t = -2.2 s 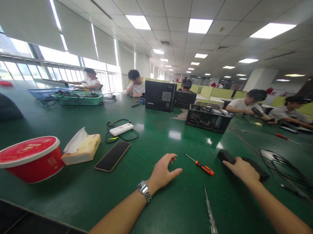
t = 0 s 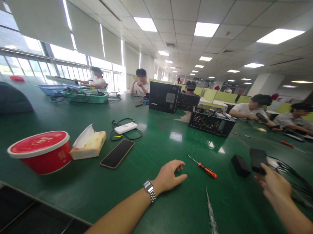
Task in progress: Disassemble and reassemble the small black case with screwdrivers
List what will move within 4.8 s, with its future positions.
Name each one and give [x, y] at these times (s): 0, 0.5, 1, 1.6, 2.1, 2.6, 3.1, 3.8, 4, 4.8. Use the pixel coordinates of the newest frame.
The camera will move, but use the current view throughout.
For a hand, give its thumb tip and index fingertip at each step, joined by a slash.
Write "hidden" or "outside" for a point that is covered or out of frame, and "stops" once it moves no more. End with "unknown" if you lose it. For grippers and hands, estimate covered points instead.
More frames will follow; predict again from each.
small black case: [259, 162] [186, 173] [189, 182] [189, 182] [189, 183] [189, 183] [189, 183] [189, 182] stops
orange and black screwdriver: [203, 167] [203, 167] [205, 166] [215, 169] [216, 170] [218, 172] [217, 169] [206, 160] [203, 159] [207, 161]
left hand: [185, 177]/[186, 166] [184, 176]/[181, 160] [187, 186]/[184, 173] stops
right hand: [260, 160]/[260, 159] [189, 181]/[187, 169] [212, 172]/[212, 169] [229, 163]/[224, 161] [230, 164]/[225, 162] [232, 167]/[228, 163] [231, 166]/[233, 158] [209, 150]/[207, 145] [205, 152]/[204, 144] [207, 155]/[207, 146]

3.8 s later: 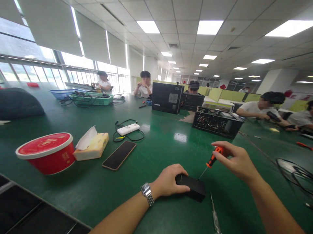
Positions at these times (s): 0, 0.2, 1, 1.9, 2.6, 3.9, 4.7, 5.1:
small black case: [191, 187] [191, 186] [191, 186] [191, 181] [188, 179] stops
orange and black screwdriver: [210, 163] [207, 162] [212, 165] [211, 155] [204, 155] [195, 158] [193, 155] [193, 153]
right hand: [213, 153]/[212, 147] [209, 155]/[208, 146] [211, 158]/[211, 148] [215, 158]/[209, 149] [209, 159]/[207, 155] [206, 165]/[203, 155] [203, 162]/[198, 150] [204, 158]/[199, 148]

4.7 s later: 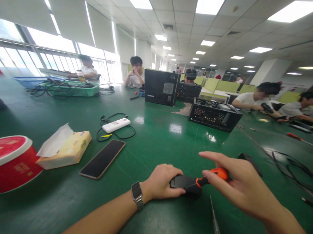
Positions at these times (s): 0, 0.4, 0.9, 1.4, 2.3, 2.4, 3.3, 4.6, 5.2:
small black case: [186, 186] [186, 186] [186, 186] [187, 187] [186, 186] [186, 186] [185, 181] [183, 174] [184, 174]
orange and black screwdriver: [202, 182] [201, 176] [205, 185] [205, 185] [211, 170] [209, 165] stops
clear-handled tester screwdriver: [215, 221] [215, 221] [215, 221] [215, 221] [215, 221] [215, 221] [209, 198] [200, 193] [195, 194]
left hand: [185, 195]/[183, 179] [185, 195]/[184, 180] [186, 195]/[184, 180] [185, 195]/[183, 180] [185, 194]/[183, 178] [185, 193]/[183, 178] [183, 188]/[181, 174] [181, 180]/[179, 169] [183, 182]/[179, 169]
right hand: [208, 174]/[201, 157] [208, 167]/[202, 154] [209, 172]/[202, 156] [210, 172]/[205, 166] [214, 182]/[225, 196] [210, 204]/[226, 216] [206, 193]/[208, 201] [209, 210]/[199, 204] [202, 211]/[189, 210]

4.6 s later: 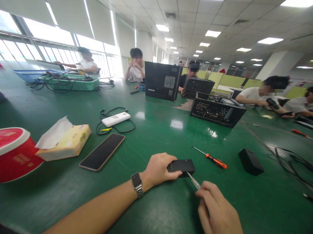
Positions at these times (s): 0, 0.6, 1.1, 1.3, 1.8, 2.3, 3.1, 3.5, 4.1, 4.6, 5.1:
small black case: [181, 168] [182, 169] [182, 170] [182, 171] [182, 170] [181, 170] [181, 171] [182, 170] [187, 181] [210, 168] [281, 180]
clear-handled tester screwdriver: [199, 187] [193, 188] [192, 188] [190, 192] [191, 197] [193, 191] [195, 211] [195, 215] [197, 223] stops
left hand: [180, 174]/[178, 163] [182, 176]/[178, 163] [179, 180]/[179, 155] [179, 180]/[179, 153] [181, 180]/[179, 160] [180, 179]/[179, 159] [180, 176]/[178, 165] [182, 174]/[177, 164] [188, 190]/[184, 173] [185, 179]/[182, 160] [178, 167]/[178, 160]
right hand: [207, 203]/[197, 197] [200, 205]/[187, 204] [194, 207]/[184, 204] [188, 208]/[180, 208] [188, 216]/[179, 209] [196, 209]/[184, 208] outside outside [189, 191]/[188, 171] [217, 171]/[218, 161] [278, 172]/[300, 176]

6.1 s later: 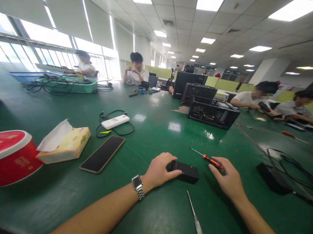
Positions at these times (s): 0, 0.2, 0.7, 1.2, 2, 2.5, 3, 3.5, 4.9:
orange and black screwdriver: [207, 159] [208, 158] [218, 166] [218, 167] [218, 168] [220, 168] [220, 168] [220, 170] [205, 154]
right hand: [210, 167]/[211, 158] [218, 165]/[219, 162] [233, 166]/[231, 167] [233, 167]/[230, 169] [234, 168]/[232, 170] [237, 168]/[235, 170] [236, 169]/[233, 170] [239, 173]/[236, 173] [220, 149]/[217, 140]

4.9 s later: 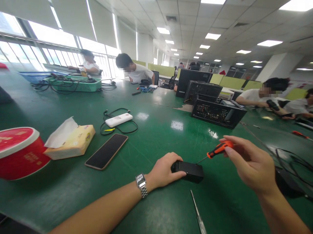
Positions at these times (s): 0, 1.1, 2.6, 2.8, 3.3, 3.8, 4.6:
orange and black screwdriver: [213, 153] [214, 158] [208, 158] [208, 161] stops
right hand: [227, 149]/[224, 139] [221, 150]/[222, 144] [220, 152]/[219, 145] [217, 153]/[216, 146] stops

